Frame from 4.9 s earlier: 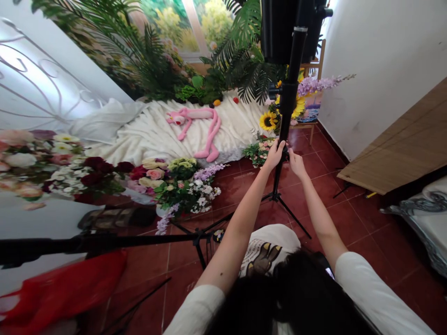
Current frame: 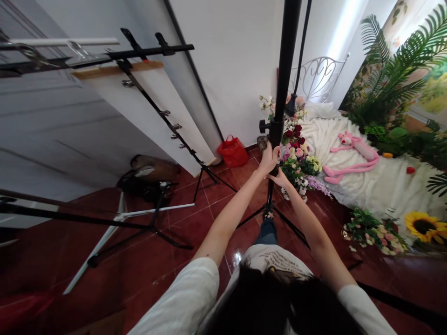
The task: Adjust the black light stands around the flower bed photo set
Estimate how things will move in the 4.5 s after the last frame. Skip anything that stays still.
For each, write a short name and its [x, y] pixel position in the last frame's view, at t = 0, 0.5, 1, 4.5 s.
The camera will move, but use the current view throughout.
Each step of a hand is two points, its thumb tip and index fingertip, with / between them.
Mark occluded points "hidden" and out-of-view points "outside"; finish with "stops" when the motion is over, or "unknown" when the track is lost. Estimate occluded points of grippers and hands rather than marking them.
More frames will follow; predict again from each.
left hand: [278, 147]/[279, 147] [278, 146]/[280, 147] [279, 146]/[279, 145] [278, 165]/[275, 161]
right hand: [265, 174]/[269, 163] [279, 160]/[284, 167] [275, 153]/[276, 155] [326, 223]/[327, 224]

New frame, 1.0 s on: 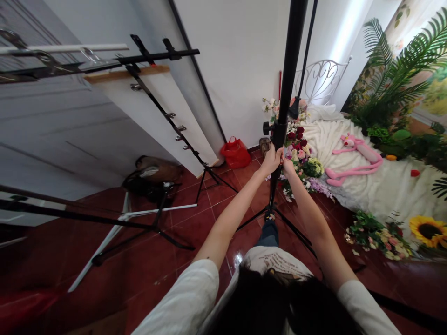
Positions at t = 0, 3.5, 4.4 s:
black light stand with softbox: [277, 152] [277, 158] [281, 176]
left hand: [281, 148]/[282, 147] [281, 167]/[277, 162] outside
right hand: [277, 154]/[279, 156] [328, 225]/[329, 226] outside

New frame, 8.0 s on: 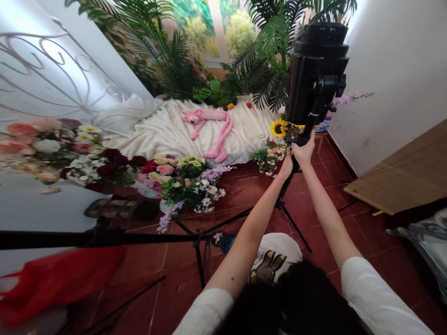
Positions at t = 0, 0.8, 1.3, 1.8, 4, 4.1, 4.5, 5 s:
black light stand with LED lamp head: [302, 145] [300, 148] [299, 148] [299, 148] [295, 163] stops
black light stand with softbox: [98, 237] [98, 237] [98, 237] [98, 237] [98, 237] [98, 237] [98, 237] [63, 236]
right hand: [291, 137]/[301, 125] [300, 180]/[297, 178] [300, 176]/[300, 166] [323, 167]/[306, 165] [272, 195]/[270, 196] [269, 198]/[267, 199] [228, 224]/[227, 223] [207, 229]/[210, 227]

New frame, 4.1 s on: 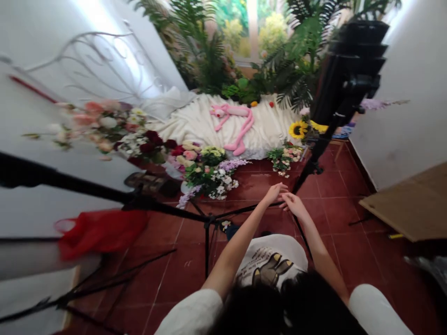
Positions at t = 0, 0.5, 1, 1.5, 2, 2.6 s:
black light stand with softbox: [140, 202] [140, 202] [110, 195] [74, 187] [84, 181] [85, 185]
left hand: [284, 180]/[286, 187] [188, 200]/[192, 204] unknown
right hand: [280, 194]/[277, 194] [238, 211]/[238, 210] [220, 211]/[222, 211] [168, 198]/[171, 199] [134, 183]/[134, 187] [133, 185]/[132, 183]

